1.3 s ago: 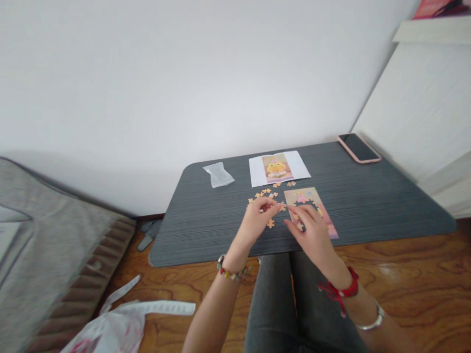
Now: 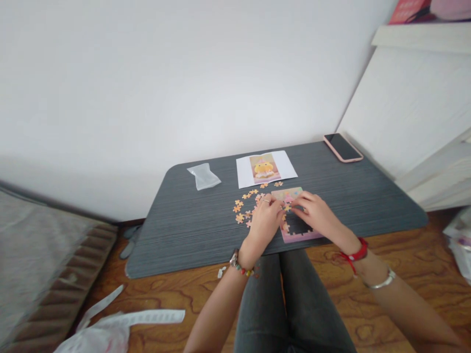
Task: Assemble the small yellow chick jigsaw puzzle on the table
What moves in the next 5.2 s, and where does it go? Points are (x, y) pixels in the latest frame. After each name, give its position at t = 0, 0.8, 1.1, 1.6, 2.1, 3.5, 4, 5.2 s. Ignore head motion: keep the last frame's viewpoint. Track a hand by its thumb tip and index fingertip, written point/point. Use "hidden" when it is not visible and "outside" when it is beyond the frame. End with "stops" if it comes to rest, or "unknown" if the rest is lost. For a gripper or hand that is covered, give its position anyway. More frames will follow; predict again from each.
left hand: (283, 210)/(285, 208) (278, 208)/(280, 206) (279, 208)/(279, 211) (278, 209)/(279, 211) (280, 208)/(281, 209) (279, 212)/(282, 212) (253, 235)/(258, 229) (245, 235)/(249, 229)
right hand: (293, 209)/(290, 208) (289, 208)/(285, 208) (288, 208)/(286, 208) (288, 205)/(288, 205) (287, 204)/(288, 206) (294, 208)/(286, 207) (312, 246)/(298, 243) (261, 227)/(261, 228)

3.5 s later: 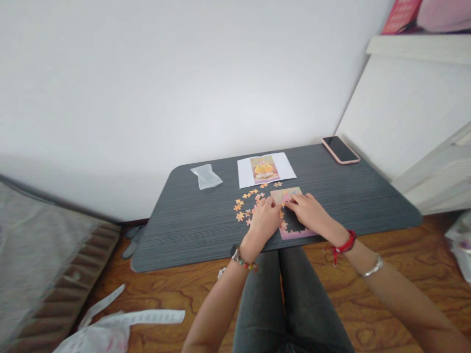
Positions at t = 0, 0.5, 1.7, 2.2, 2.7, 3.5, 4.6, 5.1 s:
yellow-orange jigsaw piece: (240, 216) (240, 216) (240, 216) (240, 216) (240, 216) (240, 216) (242, 216) (262, 223)
left hand: (278, 211)/(281, 211) (253, 232)/(258, 227) (245, 233)/(248, 228) (247, 232)/(250, 226) (250, 228)/(250, 226) (241, 227)/(243, 223) (240, 223)/(241, 221) (259, 227)/(262, 223)
right hand: (292, 207)/(285, 207) (309, 243)/(296, 241) (260, 225)/(260, 226) (266, 226)/(267, 229) (265, 226)/(263, 227) (285, 219)/(283, 220) (292, 225)/(289, 228) (269, 225)/(262, 219)

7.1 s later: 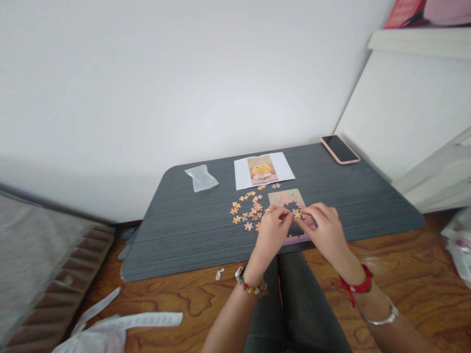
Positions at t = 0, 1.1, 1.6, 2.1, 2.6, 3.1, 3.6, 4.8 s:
yellow-orange jigsaw piece: (298, 214) (296, 204) stops
left hand: (290, 215)/(294, 219) (286, 212)/(288, 208) (290, 213)/(291, 206) (291, 214)/(293, 209) (292, 214)/(293, 207) (288, 211)/(292, 208) (283, 210)/(289, 205) (239, 234)/(242, 224)
right hand: (296, 218)/(301, 216) (300, 205)/(299, 207) (299, 205)/(298, 207) (297, 206)/(297, 208) (302, 208)/(296, 208) (305, 214)/(297, 210) (305, 208)/(297, 205) (262, 229)/(262, 229)

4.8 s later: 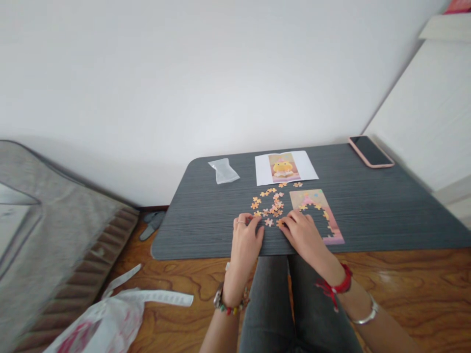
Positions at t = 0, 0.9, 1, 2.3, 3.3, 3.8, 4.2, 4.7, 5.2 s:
yellow jigsaw piece: (263, 194) (263, 194) (263, 194) (263, 194) (263, 194) (263, 194) (268, 190) (288, 204) (318, 225)
left hand: (259, 227)/(262, 219) (254, 217)/(254, 216) (254, 219)/(254, 218) (255, 220)/(256, 218) (261, 219)/(262, 216) (258, 216)/(260, 206) (269, 190)/(268, 189) (280, 198)/(279, 197) (312, 225)/(313, 221)
right hand: (282, 225)/(281, 226) (284, 225)/(282, 226) (284, 225)/(282, 226) (282, 225)/(281, 227) (285, 226)/(283, 228) (287, 224)/(285, 225) (288, 224)/(286, 225) (308, 221)/(302, 217) (322, 227)/(317, 224)

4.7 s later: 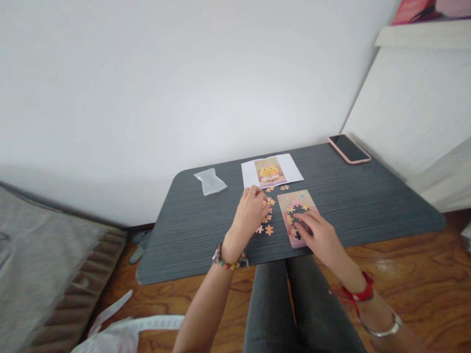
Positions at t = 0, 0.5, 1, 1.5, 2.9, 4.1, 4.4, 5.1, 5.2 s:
yellow jigsaw piece: (277, 208) (307, 226) (310, 219) (308, 209) stops
left hand: (267, 203)/(267, 203) (300, 227)/(301, 223) (305, 220)/(306, 220) (301, 208)/(302, 211) (301, 208)/(301, 211) (257, 219)/(259, 215) (249, 220)/(252, 215) (245, 227)/(248, 226) (246, 227)/(248, 229)
right hand: (296, 223)/(291, 220) (310, 228)/(305, 226) (317, 221)/(312, 219) (312, 211)/(309, 211) (313, 214)/(308, 213) (301, 196)/(298, 200) (309, 189)/(306, 194) (319, 224)/(313, 227) (322, 229)/(314, 231)

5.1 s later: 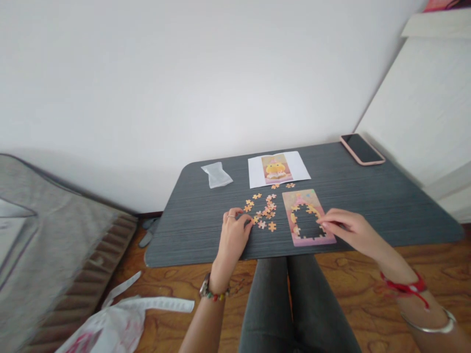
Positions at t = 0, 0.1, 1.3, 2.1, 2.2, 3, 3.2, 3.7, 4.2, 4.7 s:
yellow-orange jigsaw piece: (255, 221) (255, 220) (278, 212) (302, 214) (306, 220) (307, 212) (308, 207) (304, 205) stops
left hand: (248, 222)/(251, 221) (249, 222)/(251, 223) (270, 213)/(271, 215) (297, 206)/(297, 209) (294, 207)/(296, 206) (303, 216)/(307, 210) (302, 210)/(304, 207) (301, 208)/(301, 205) (295, 207)/(296, 207) (297, 208)/(297, 209)
right hand: (324, 224)/(316, 226) (326, 229)/(318, 231) (313, 225)/(306, 225) (308, 209)/(304, 209) (309, 209)/(305, 210) (307, 207)/(305, 211) (310, 208)/(306, 203) (311, 206)/(308, 210) stops

